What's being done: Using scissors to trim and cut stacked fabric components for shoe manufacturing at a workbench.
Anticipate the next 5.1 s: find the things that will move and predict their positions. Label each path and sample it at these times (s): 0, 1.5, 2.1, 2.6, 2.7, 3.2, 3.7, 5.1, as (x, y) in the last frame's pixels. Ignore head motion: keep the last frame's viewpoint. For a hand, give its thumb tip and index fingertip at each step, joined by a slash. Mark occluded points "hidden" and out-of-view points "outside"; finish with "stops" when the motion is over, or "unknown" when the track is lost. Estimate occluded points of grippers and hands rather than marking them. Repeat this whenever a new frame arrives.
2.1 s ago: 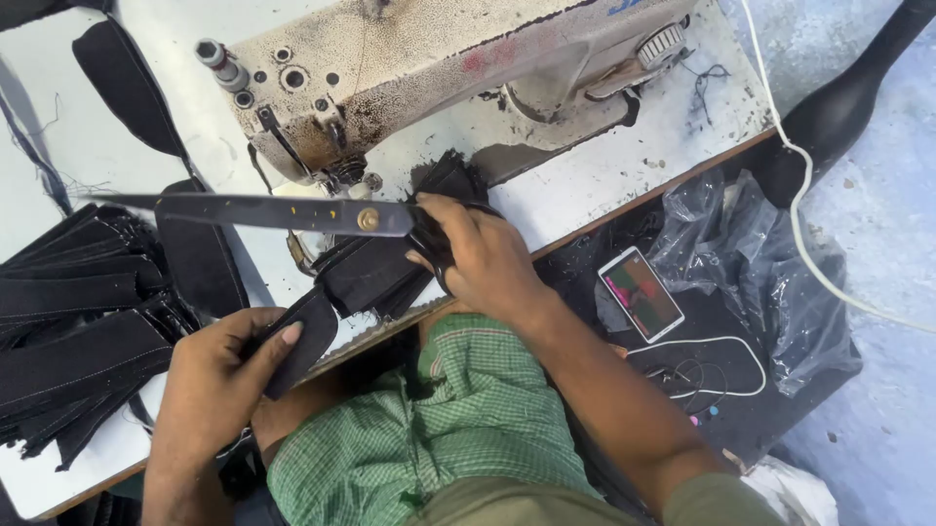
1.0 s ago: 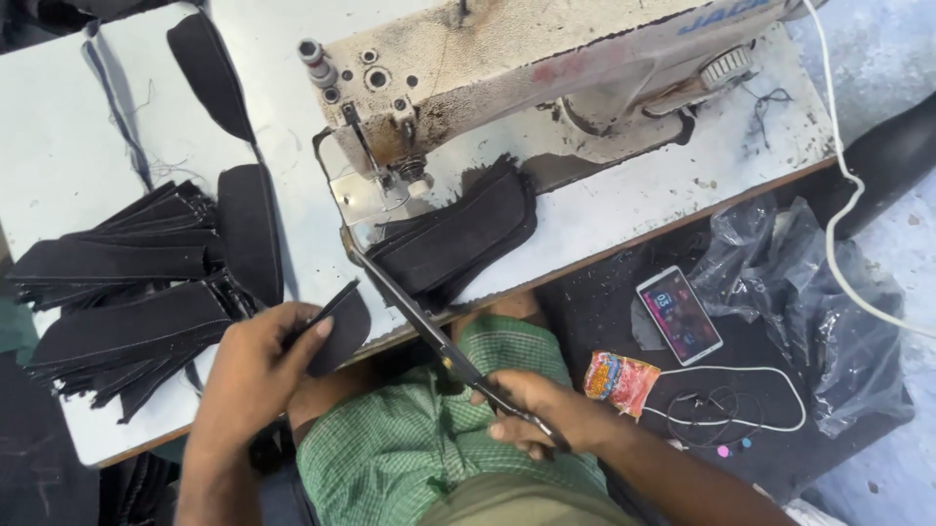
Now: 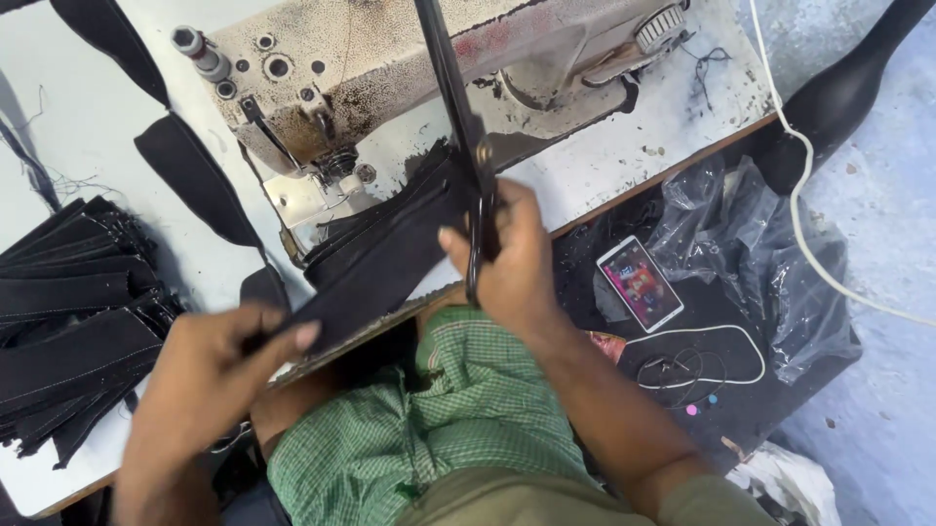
large black-handled tailor's scissors: (471, 153) (398, 352) (398, 358) (344, 338) (344, 372) (540, 105) (493, 220) (578, 134)
chain of stitched black fabric pieces: (202, 183) (169, 198) (157, 204) (204, 228) (208, 226) (158, 215) (137, 195) (200, 248)
left hand: (313, 337)/(297, 350) (269, 321)/(263, 327) (253, 346)/(257, 331) (329, 438)/(333, 357) (290, 415)/(316, 336) (255, 370)/(250, 362) (256, 309)/(259, 296) (303, 441)/(292, 414)
right hand: (443, 239)/(481, 188) (464, 440)/(435, 371) (447, 430)/(433, 388) (376, 409)/(378, 344) (381, 431)/(379, 368) (480, 222)/(515, 162) (491, 305)/(509, 257) (510, 270)/(536, 205)

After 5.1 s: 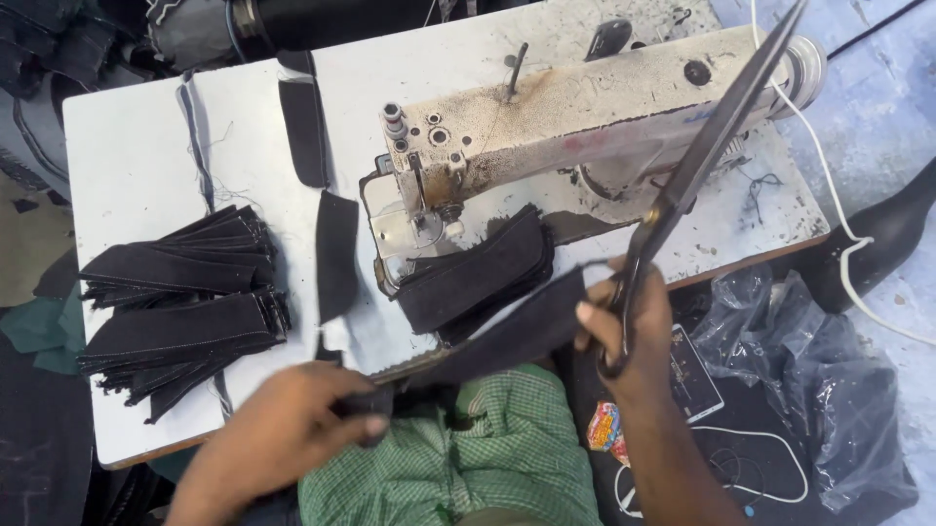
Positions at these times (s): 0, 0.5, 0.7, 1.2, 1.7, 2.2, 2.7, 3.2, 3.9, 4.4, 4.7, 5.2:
large black-handled tailor's scissors: (665, 207) (602, 227) (530, 353) (469, 374) (539, 258) (611, 291) (581, 203) (567, 220) stops
stack of black fabric pieces: (477, 275) (477, 275) (477, 275) (477, 275) (477, 275) (477, 275) (477, 275) (484, 275) (512, 334) (506, 370) (423, 385) (42, 258)
chain of stitched black fabric pieces: (336, 256) (319, 235) (328, 230) (326, 231) (352, 220) (338, 229) (338, 192) (300, 196) stops
left hand: (388, 427)/(377, 407) (371, 312)/(367, 306) (375, 306)/(372, 299) (374, 305)/(371, 301) (420, 291)/(397, 313) (406, 314)/(367, 283) (447, 382)/(436, 376) (481, 292)/(435, 260) (511, 352)/(481, 314) (510, 405)/(482, 359) (434, 409)/(405, 359) (58, 331)/outside
right hand: (583, 313)/(608, 265) (556, 292)/(601, 262) (548, 448)/(524, 389) (490, 454)/(482, 411) (520, 331)/(552, 281) (597, 350)/(623, 309) (578, 251)/(589, 221) (529, 361)/(527, 348) (511, 363)/(509, 339) (523, 404)/(496, 367) (450, 420)/(436, 367) (410, 304)/(419, 268)

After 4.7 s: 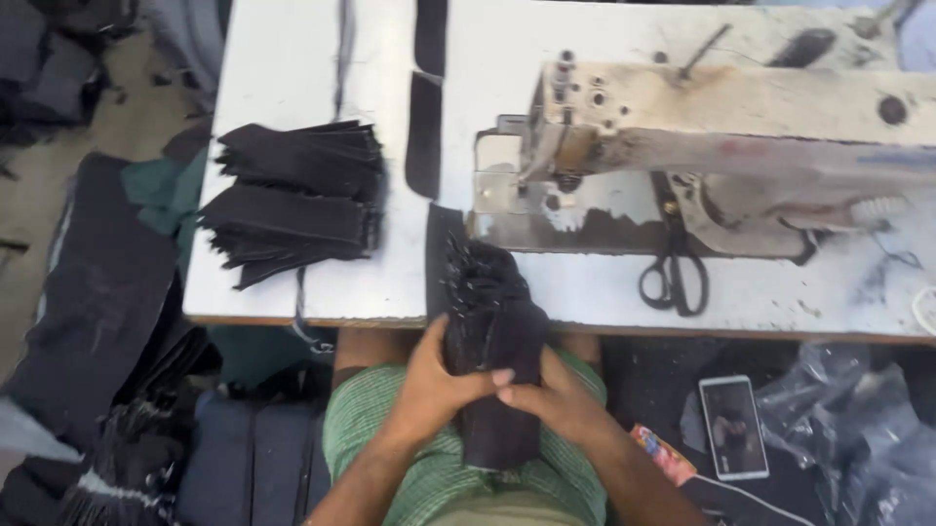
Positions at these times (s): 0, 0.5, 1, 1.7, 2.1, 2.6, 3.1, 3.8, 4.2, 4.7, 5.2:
stack of black fabric pieces: (494, 351) (214, 118) (280, 104) (268, 145) (275, 146) (284, 143) (278, 135) stops
chain of stitched black fabric pieces: (424, 139) (424, 139) (424, 139) (424, 139) (424, 139) (424, 139) (424, 139) (424, 139) (418, 128) (424, 187) (409, 173)
left hand: (505, 375)/(482, 320) (209, 188)/(149, 63) (235, 142)/(228, 31) (277, 195)/(246, 116) (331, 190)/(262, 133) (339, 185)/(275, 124) (340, 189)/(287, 121) (445, 345)/(443, 354) (440, 322)/(425, 294) (490, 340)/(476, 339) (487, 299)/(471, 304)
right hand: (505, 393)/(501, 340) (496, 271)/(513, 241) (510, 267)/(521, 253) (510, 267)/(519, 254) (511, 268)/(520, 255) (510, 268)/(520, 255) (510, 268)/(520, 254) (518, 320)/(519, 302) (496, 391)/(495, 373) (614, 327)/(610, 298) (658, 297)/(693, 259)

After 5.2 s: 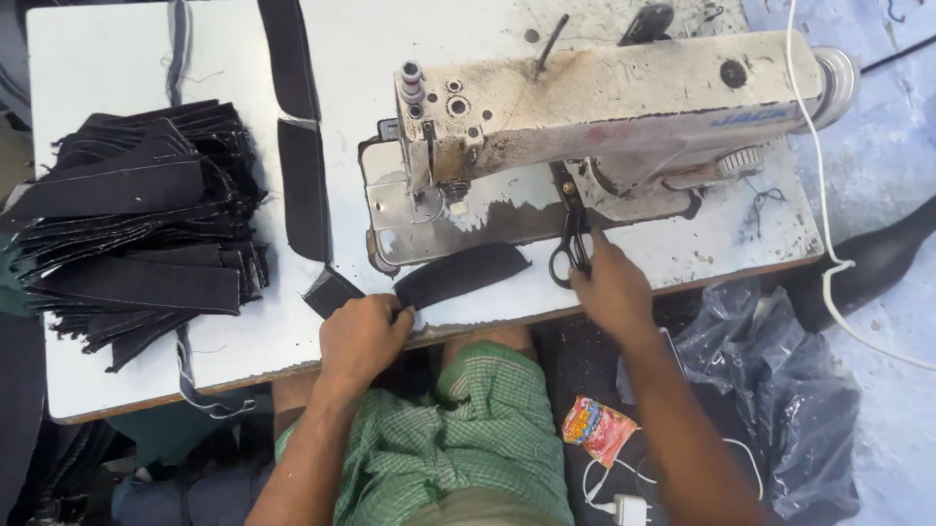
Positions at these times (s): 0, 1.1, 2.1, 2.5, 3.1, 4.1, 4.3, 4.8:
large black-handled tailor's scissors: (572, 216) (508, 359) (528, 315) (631, 254) (509, 380) (554, 303) (632, 271) (566, 301)
chain of stitched black fabric pieces: (304, 190) (290, 242) (352, 251) (303, 212) (284, 223) (312, 240) (302, 186) (280, 174)
left hand: (412, 312)/(398, 319) (389, 332)/(385, 330) (452, 425)/(421, 412) (370, 381)/(362, 366) (376, 311)/(372, 309) (397, 387)/(365, 365) (354, 391)/(346, 378) (375, 303)/(360, 310)
right hand: (577, 270)/(602, 229) (523, 426)/(501, 400) (490, 393)/(509, 353) (556, 315)/(593, 291) (545, 432)/(523, 410) (507, 392)/(527, 349) (557, 340)/(595, 299) (541, 353)/(560, 335)

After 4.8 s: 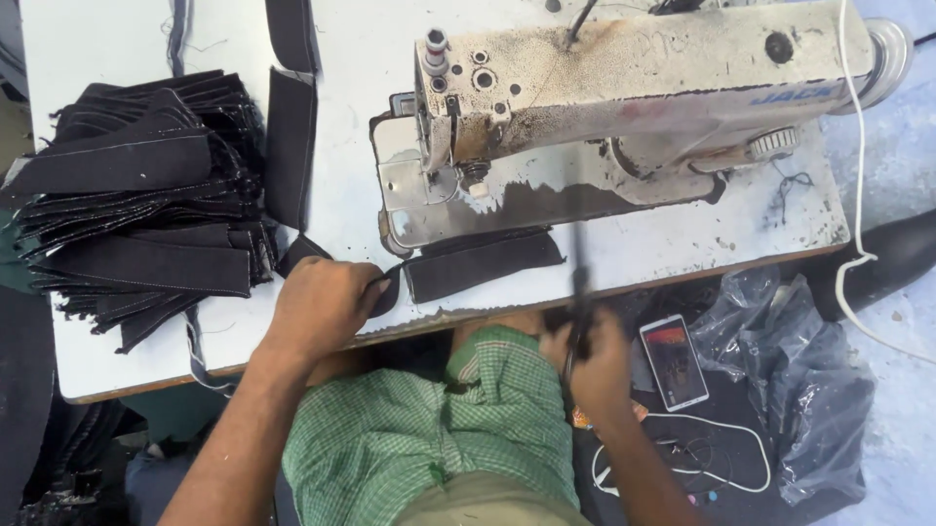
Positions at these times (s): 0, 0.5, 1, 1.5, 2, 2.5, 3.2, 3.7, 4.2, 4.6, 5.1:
large black-handled tailor's scissors: (579, 285) (473, 366) (519, 297) (645, 226) (508, 377) (483, 359) (660, 257) (625, 227) (477, 370) (486, 349) (514, 283)
chain of stitched black fabric pieces: (288, 149) (293, 152) (361, 189) (304, 177) (288, 173) (288, 174) (360, 145) (343, 141) (344, 133) (355, 144) (363, 152)
left hand: (386, 284)/(370, 291) (385, 292)/(376, 298) (462, 380)/(440, 359) (383, 311)/(375, 306) (380, 298)/(370, 301) (371, 334)/(372, 335) (388, 387)/(382, 375) (382, 281)/(375, 281) (385, 284)/(377, 284) (398, 345)/(394, 348) (390, 301)/(388, 293)
right hand: (552, 337)/(572, 319) (506, 422)/(479, 410) (479, 383)/(499, 339) (566, 268)/(602, 251) (552, 441)/(520, 405) (482, 431)/(477, 400) (579, 333)/(611, 298) (565, 278)/(604, 257) (517, 440)/(487, 416) (476, 423)/(483, 379) (467, 366)/(492, 323)

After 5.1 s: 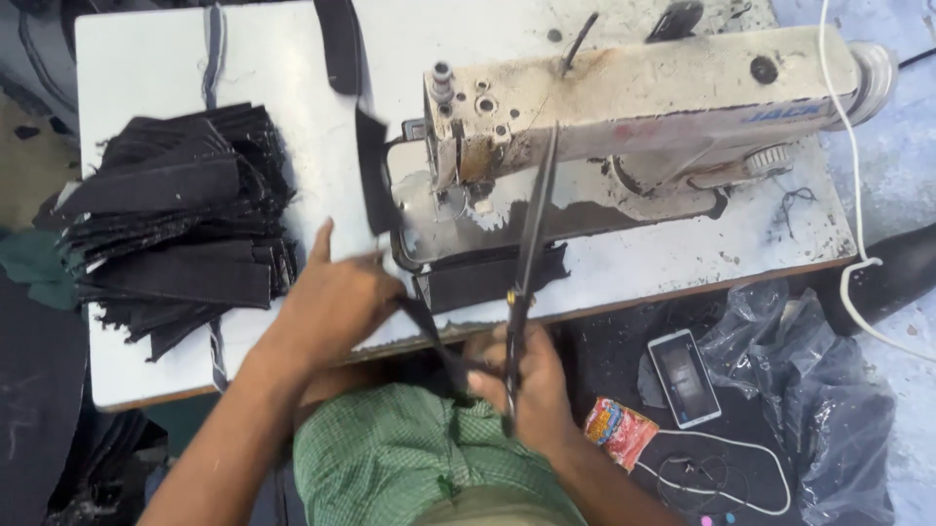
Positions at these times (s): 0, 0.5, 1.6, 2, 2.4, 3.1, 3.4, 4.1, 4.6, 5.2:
large black-handled tailor's scissors: (521, 292) (635, 272) (480, 371) (498, 331) (633, 284) (596, 308) (492, 384) (568, 304) (654, 229) (508, 385)
chain of stitched black fabric pieces: (374, 172) (319, 135) (305, 170) (358, 237) (327, 140) (307, 158) (306, 161) (344, 222) (324, 164) (339, 175)
left hand: (401, 311)/(399, 304) (381, 334)/(384, 322) (398, 302)/(394, 301) (467, 399)/(454, 390) (378, 336)/(371, 339) (395, 287)/(390, 286) (398, 291)/(392, 292) (416, 375)/(401, 329) (392, 307)/(385, 310) (397, 298)/(396, 297)
right hand: (476, 374)/(500, 331) (566, 360)/(588, 319) (514, 439)/(493, 417) (474, 413)/(488, 367) (569, 371)/(596, 331) (568, 348)/(581, 325) (529, 453)/(497, 429) (522, 402)/(538, 351) (585, 272)/(623, 248) (552, 463)/(517, 430)

